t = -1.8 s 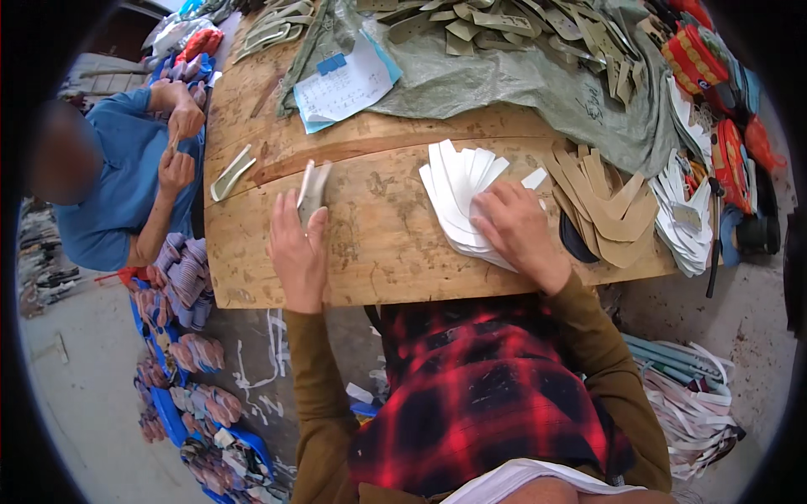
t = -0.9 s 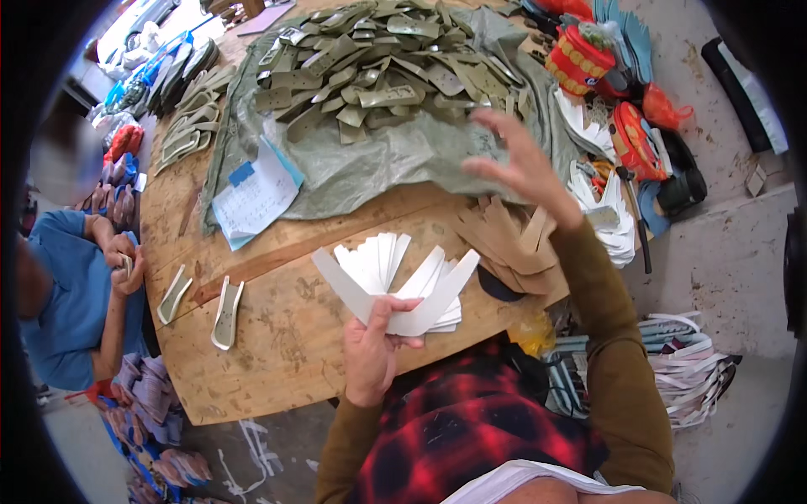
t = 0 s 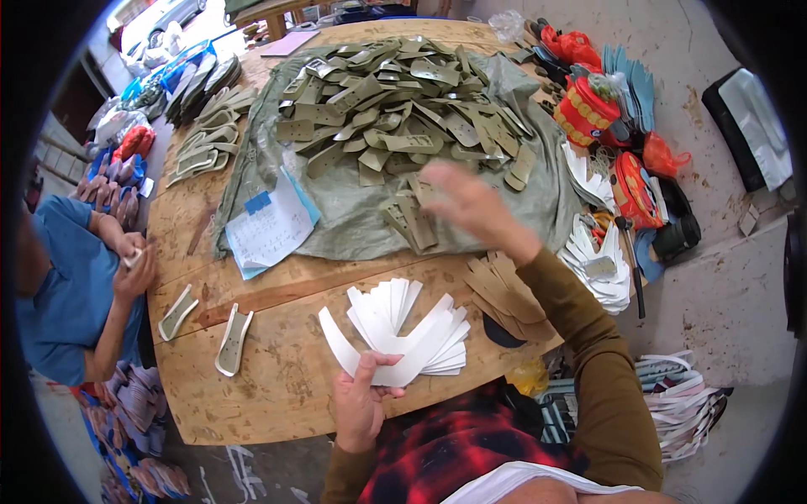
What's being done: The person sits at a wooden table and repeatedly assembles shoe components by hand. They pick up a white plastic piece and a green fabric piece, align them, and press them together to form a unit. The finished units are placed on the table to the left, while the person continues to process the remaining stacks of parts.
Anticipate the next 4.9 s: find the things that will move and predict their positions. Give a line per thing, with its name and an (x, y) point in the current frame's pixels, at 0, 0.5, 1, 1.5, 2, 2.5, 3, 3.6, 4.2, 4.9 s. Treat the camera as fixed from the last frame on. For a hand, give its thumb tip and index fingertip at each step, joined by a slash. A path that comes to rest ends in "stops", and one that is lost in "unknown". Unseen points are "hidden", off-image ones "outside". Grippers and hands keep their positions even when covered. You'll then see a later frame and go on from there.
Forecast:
white V-shaped plastic piece: (388, 370) (393, 362) (400, 367) (411, 363) (407, 360) (405, 364) (458, 356) (433, 371) (412, 371) (415, 365)
green perforated piece: hidden hidden (523, 168) (485, 272) (446, 349) (454, 358) (440, 390) (425, 380) (428, 374) (418, 402)
green perforated piece: hidden (426, 189) (428, 218) stops
left hand: (361, 356)/(384, 359) (370, 345)/(392, 350) (381, 366)/(395, 350) (391, 365)/(407, 342) (392, 368)/(420, 348) (394, 369)/(422, 350) (411, 395)/(410, 383) (422, 395)/(421, 370) (408, 362)/(419, 354) (418, 399)/(411, 395)
right hand: (438, 190)/(441, 157) (433, 197)/(435, 153) (538, 166)/(531, 147) (484, 284)/(475, 279) (437, 375)/(429, 349) (441, 380)/(440, 359) (453, 393)/(446, 382) (443, 386)/(440, 374) (434, 396)/(425, 374) (431, 369)/(417, 366)

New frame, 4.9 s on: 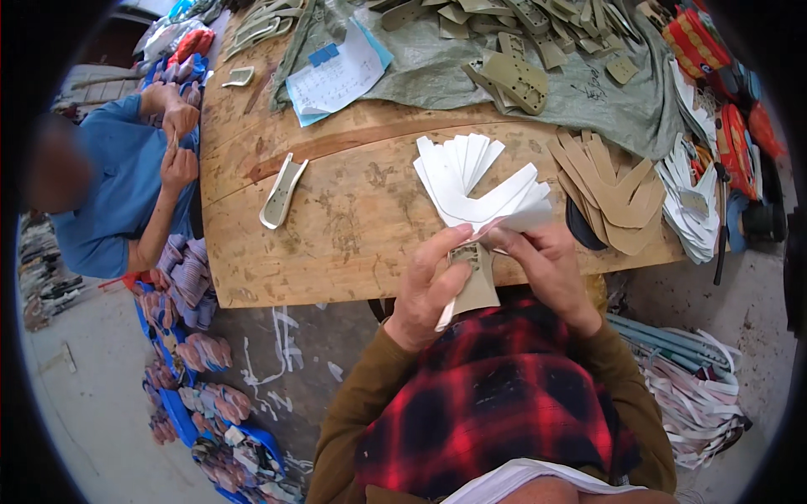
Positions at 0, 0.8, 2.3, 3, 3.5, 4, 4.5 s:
white V-shaped plastic piece: (479, 234) (482, 249) (343, 212) (292, 187) stops
green perforated piece: (474, 280) (485, 243) (334, 205) (292, 187) stops
white V-shaped plastic piece: hidden (474, 215) (473, 219) (456, 174) (427, 149) (373, 160) (358, 200)
green perforated piece: (516, 81) (516, 81) (516, 81) (516, 81) (540, 57) (471, 201) (523, 180)
left hand: (474, 274)/(468, 264) (479, 247)/(474, 239) (352, 208)/(342, 200) (465, 199)/(486, 201) (414, 158)/(397, 144) (356, 137)/(345, 138) (351, 218)/(356, 218)
right hand: (497, 238)/(481, 233) (576, 213)/(540, 207) (501, 204)/(499, 198) (516, 151)/(520, 123) (547, 80)/(544, 76) (484, 227)/(454, 205) (523, 203)/(512, 174)

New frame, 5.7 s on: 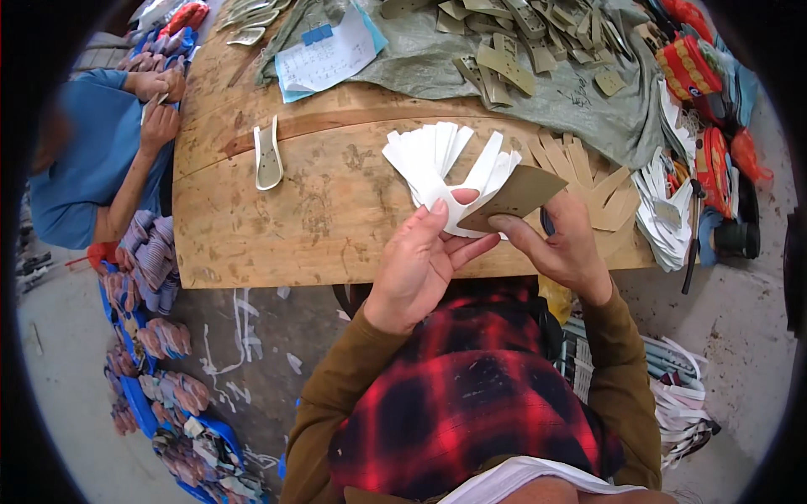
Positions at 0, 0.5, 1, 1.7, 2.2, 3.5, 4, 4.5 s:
white V-shaped plastic piece: (454, 214) (456, 213) (446, 200) (454, 231) (461, 206) (455, 211) (456, 229) (450, 253)
green perforated piece: (514, 198) (511, 201) (498, 243) (480, 236) (481, 233) (447, 252) (469, 233) (459, 247)
left hand: (436, 199)/(472, 192) (443, 201)/(479, 196) (438, 190)/(455, 193) (450, 245)/(456, 218) (461, 216)/(467, 221) (446, 240)/(432, 238) (445, 222)/(444, 214) (471, 251)/(476, 239)
right hand: (501, 223)/(499, 192) (496, 221)/(491, 186) (498, 248)/(501, 227) (490, 244)/(491, 230) (476, 267)/(468, 235) (470, 217)/(457, 205) (513, 215)/(486, 206) (474, 214)/(475, 229)

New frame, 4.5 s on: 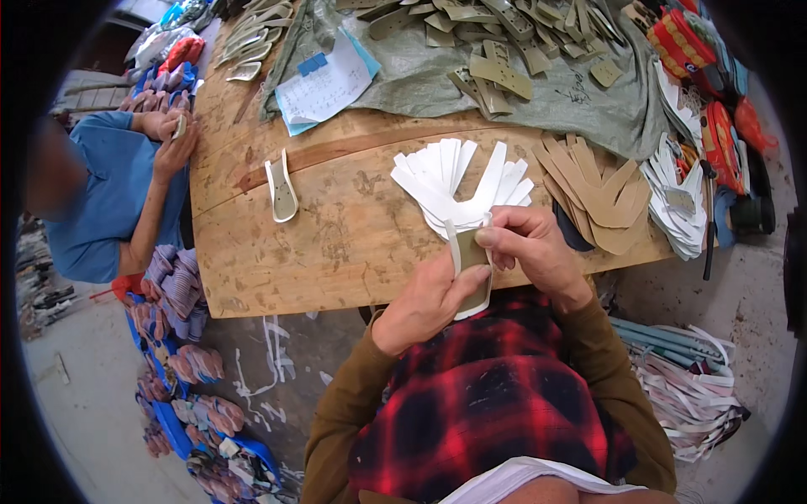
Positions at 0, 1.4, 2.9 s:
white V-shaped plastic piece: (464, 271) (269, 212) (269, 212)
green perforated piece: (472, 265) (270, 209) (270, 209)
white V-shaped plastic piece: (467, 212) (451, 217) (460, 232)
green perforated piece: (501, 77) (501, 77) (556, 170)
left hand: (484, 267)/(489, 254) (462, 243)/(458, 223) (433, 224)/(468, 208)
right hand: (484, 231)/(486, 245) (475, 222)/(475, 207) (557, 184)/(548, 165)

